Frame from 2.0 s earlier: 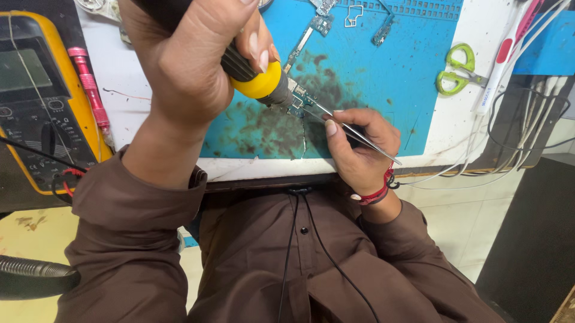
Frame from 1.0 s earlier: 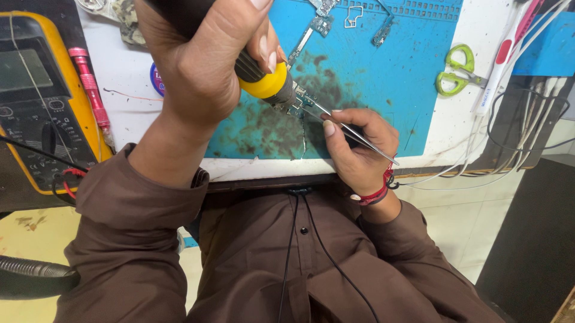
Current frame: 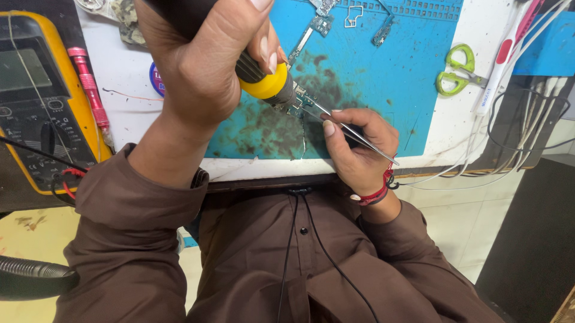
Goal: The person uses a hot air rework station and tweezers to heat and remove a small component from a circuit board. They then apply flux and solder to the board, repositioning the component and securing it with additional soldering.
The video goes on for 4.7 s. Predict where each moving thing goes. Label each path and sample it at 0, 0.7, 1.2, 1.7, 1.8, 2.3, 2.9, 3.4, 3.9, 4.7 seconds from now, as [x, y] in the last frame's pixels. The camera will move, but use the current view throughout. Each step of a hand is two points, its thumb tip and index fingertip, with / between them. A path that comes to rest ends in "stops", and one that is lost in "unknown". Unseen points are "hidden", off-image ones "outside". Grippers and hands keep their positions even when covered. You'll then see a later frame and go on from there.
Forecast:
left hand: outside/[253, 27] outside/[251, 27] outside/[250, 30] outside/[256, 25] outside/[258, 25] outside/[253, 22] outside/[239, 26] outside/[232, 20] outside/[240, 26] outside/[244, 30]

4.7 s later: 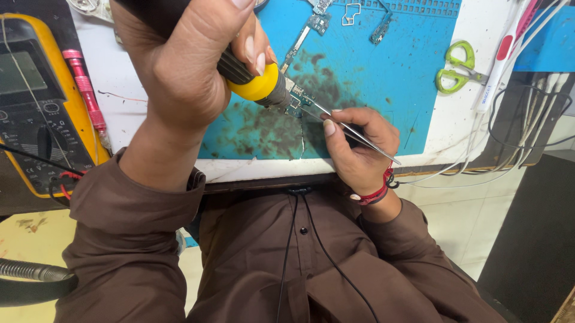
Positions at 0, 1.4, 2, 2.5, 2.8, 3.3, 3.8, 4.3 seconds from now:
black and yellow hot air gun: [228, 62] [237, 66] [237, 66] [226, 67] [224, 73] [224, 75] stops
left hand: outside/[238, 31] outside/[251, 37] outside/[250, 30] [230, 1]/[238, 33] [226, 4]/[237, 35] [237, 6]/[246, 41] [242, 8]/[242, 52] [243, 6]/[241, 54]

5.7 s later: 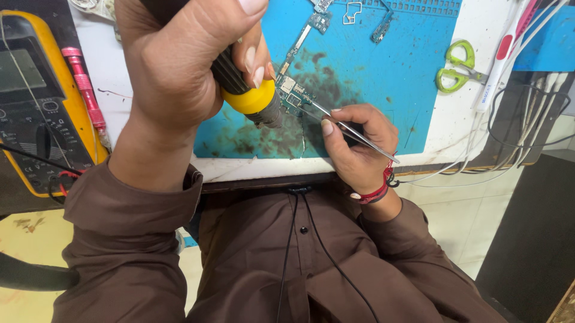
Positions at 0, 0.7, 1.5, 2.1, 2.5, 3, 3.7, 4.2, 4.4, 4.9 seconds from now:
black and yellow hot air gun: [228, 73] [228, 72] [225, 68] [227, 67] [227, 67] [227, 67] [237, 63] stops
left hand: [241, 1]/[243, 50] [244, 3]/[244, 48] [231, 4]/[244, 31] [229, 4]/[237, 36] [228, 2]/[236, 34] [227, 3]/[240, 30] outside/[242, 28] outside/[247, 37] outside/[246, 38] outside/[248, 36]

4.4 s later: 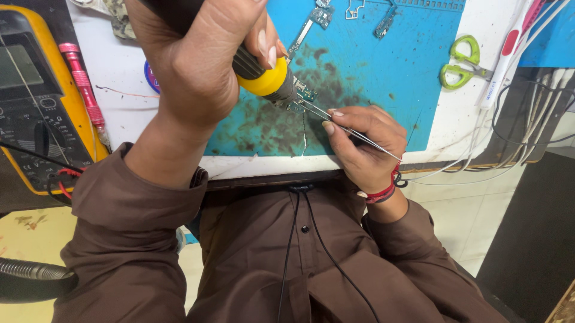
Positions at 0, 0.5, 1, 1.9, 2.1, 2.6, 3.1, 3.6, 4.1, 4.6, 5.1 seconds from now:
left hand: outside/[246, 31] outside/[248, 29] outside/[253, 28] outside/[249, 27] outside/[246, 28] outside/[242, 29] outside/[242, 22] outside/[242, 16] outside/[237, 21] stops

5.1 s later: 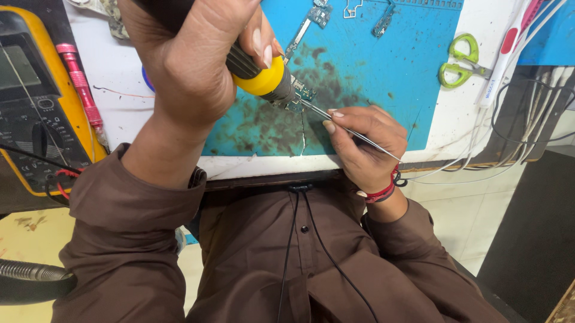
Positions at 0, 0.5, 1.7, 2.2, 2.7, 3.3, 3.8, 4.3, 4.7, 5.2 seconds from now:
black and yellow hot air gun: [235, 57] [248, 65] [251, 66] [68, 189] hidden hidden hidden hidden hidden hidden
metal tweezers: [349, 130] [353, 128] [360, 127] [353, 132] [350, 134] [348, 132] [351, 131] [368, 118] [313, 65] [339, 73]
green L-shaped phone circuit board: [297, 89] [297, 89] [297, 89] [297, 89] [297, 89] [297, 89] [297, 89] [297, 89] [295, 103] [298, 107]
left hand: outside/[238, 21] outside/[266, 41] outside/[262, 34] outside/[52, 229] outside outside outside [138, 208]/[76, 221] [272, 134]/[256, 114] [268, 131]/[251, 107]
right hand: [329, 124]/[336, 117] [332, 121]/[339, 115] [340, 118]/[348, 110] [334, 127]/[343, 116] [329, 130]/[337, 118] [326, 130]/[333, 118] [329, 128]/[338, 114] [350, 120]/[349, 101] [325, 83]/[299, 67] [324, 85]/[322, 74]

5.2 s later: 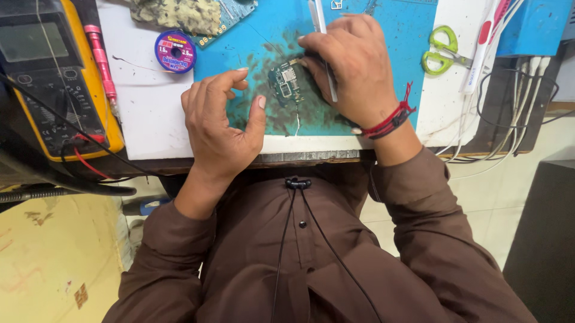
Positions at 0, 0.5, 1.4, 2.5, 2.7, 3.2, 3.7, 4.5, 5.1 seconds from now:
metal tweezers: [324, 47] [349, 67] [328, 113] [325, 112] stops
left hand: [260, 99]/[244, 70] [258, 98]/[249, 78] [274, 103]/[259, 83] [278, 104]/[259, 82] [278, 105]/[260, 83] [276, 103]/[259, 81] [274, 105]/[257, 83] stops
right hand: [312, 60]/[309, 46] [337, 81]/[350, 40] [304, 105]/[311, 90] [298, 106]/[306, 90] [299, 105]/[306, 89] [297, 107]/[312, 86] [296, 108]/[305, 97] stops

